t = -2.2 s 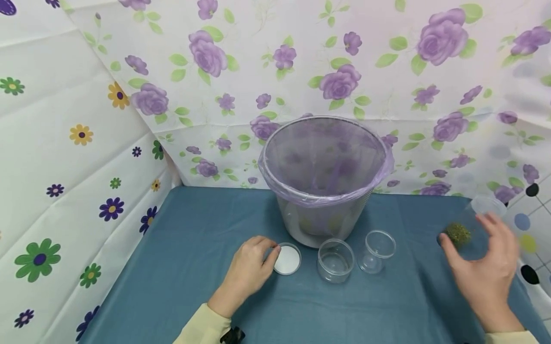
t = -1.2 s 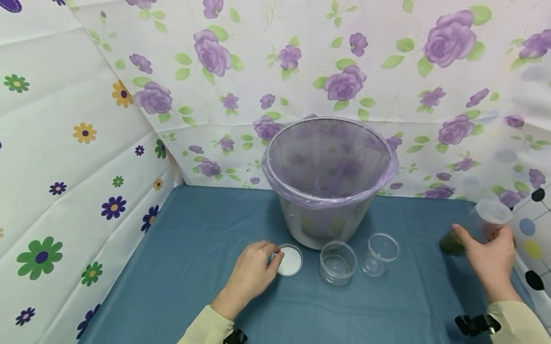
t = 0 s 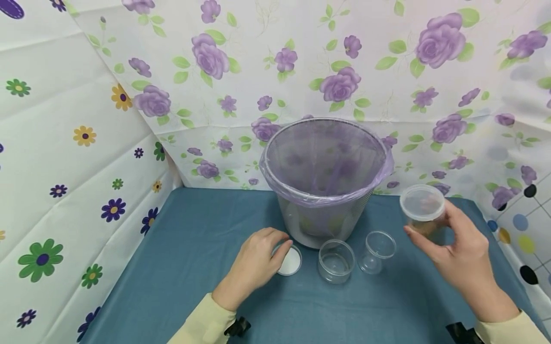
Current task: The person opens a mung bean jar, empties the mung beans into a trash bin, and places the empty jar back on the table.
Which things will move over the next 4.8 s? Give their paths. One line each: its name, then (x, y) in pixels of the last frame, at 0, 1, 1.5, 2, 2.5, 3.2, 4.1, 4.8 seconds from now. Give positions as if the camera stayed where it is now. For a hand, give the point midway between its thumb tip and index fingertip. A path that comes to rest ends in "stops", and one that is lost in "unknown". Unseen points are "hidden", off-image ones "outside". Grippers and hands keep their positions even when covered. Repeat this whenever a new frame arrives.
tall clear plastic mung bean jar: (424, 219) (363, 247) (362, 247) (358, 244) (358, 246) (349, 254) (347, 262) (350, 261)
small clear plastic jar lid: (422, 202) (338, 237) (337, 239) (329, 232) (329, 237) (324, 243) (317, 250) (311, 241)
left hand: (287, 239) (340, 236) (341, 239) (332, 233) (330, 236) (332, 239) (323, 245) (315, 238)
right hand: (409, 215) (349, 246) (349, 248) (346, 241) (344, 243) (338, 254) (334, 260) (339, 259)

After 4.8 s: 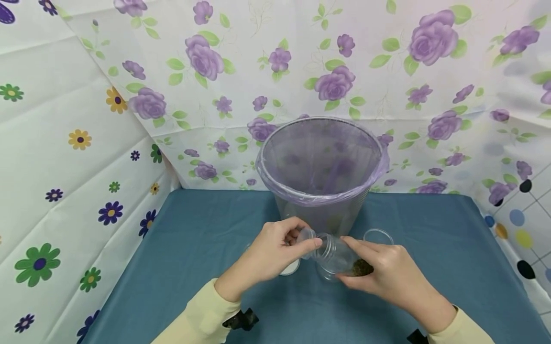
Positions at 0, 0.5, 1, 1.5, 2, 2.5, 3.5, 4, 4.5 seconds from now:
tall clear plastic mung bean jar: (346, 260) (359, 245) (391, 231) (405, 221) (410, 221) (408, 224) (424, 208) (444, 187) (454, 173)
small clear plastic jar lid: (307, 241) (285, 238) (262, 227) stops
left hand: (311, 237) (288, 237) (264, 220) (261, 220) (263, 222) (264, 225) (249, 199) (247, 161) (261, 155)
right hand: (336, 257) (350, 245) (380, 226) (392, 215) (397, 215) (397, 215) (412, 206) (429, 182) (441, 166)

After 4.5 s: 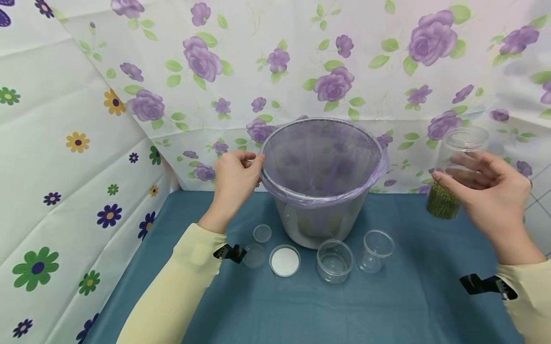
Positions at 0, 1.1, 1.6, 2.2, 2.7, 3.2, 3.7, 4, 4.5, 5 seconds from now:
tall clear plastic mung bean jar: (455, 174) (431, 142) (410, 142) (403, 143) (405, 143) (405, 145) (407, 143) (409, 142) (412, 141) (416, 140)
left hand: (260, 156) (262, 159) (263, 160) (259, 169) stops
right hand: (441, 167) (415, 139) (398, 145) (388, 145) stops

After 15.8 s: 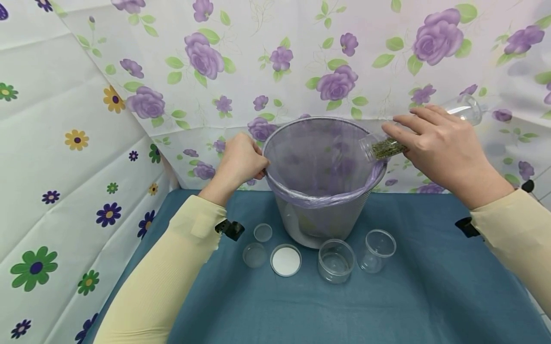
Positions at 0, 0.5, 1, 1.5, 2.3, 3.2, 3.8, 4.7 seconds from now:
tall clear plastic mung bean jar: (418, 129) (413, 128) (410, 128) (409, 127) (404, 124) (397, 125) (397, 129) (400, 122)
right hand: (389, 135) (384, 134) (381, 133) (378, 132) (374, 131) (368, 131) (369, 133) (374, 127)

